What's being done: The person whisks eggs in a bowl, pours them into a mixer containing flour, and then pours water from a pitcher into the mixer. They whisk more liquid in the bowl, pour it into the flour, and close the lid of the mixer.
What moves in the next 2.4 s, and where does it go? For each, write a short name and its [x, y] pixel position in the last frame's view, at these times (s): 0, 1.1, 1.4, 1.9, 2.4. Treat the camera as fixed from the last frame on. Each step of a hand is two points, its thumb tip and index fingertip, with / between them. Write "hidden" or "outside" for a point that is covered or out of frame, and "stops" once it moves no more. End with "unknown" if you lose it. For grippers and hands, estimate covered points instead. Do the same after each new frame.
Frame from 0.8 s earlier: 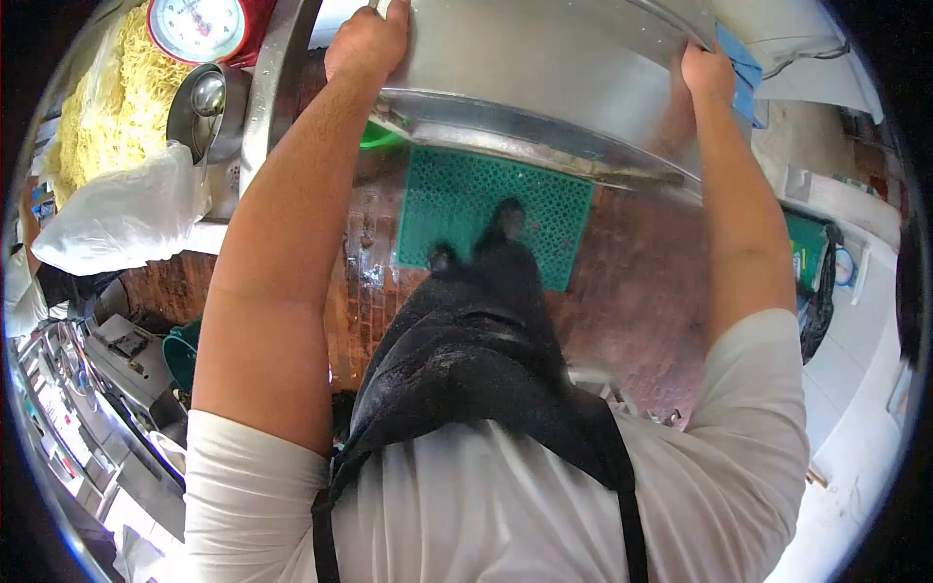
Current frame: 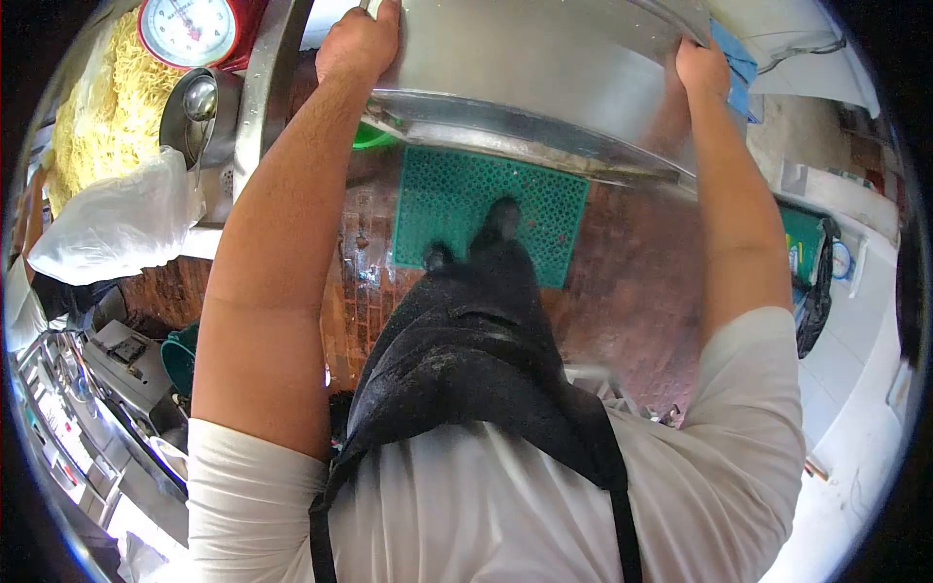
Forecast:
stainless steel mixer lid: [536, 38] [546, 11] [565, 4] [590, 5] [584, 0]
left hand: outside/[359, 17] [394, 1]/[361, 25] outside/[363, 15] outside/[372, 6] outside/[366, 6]

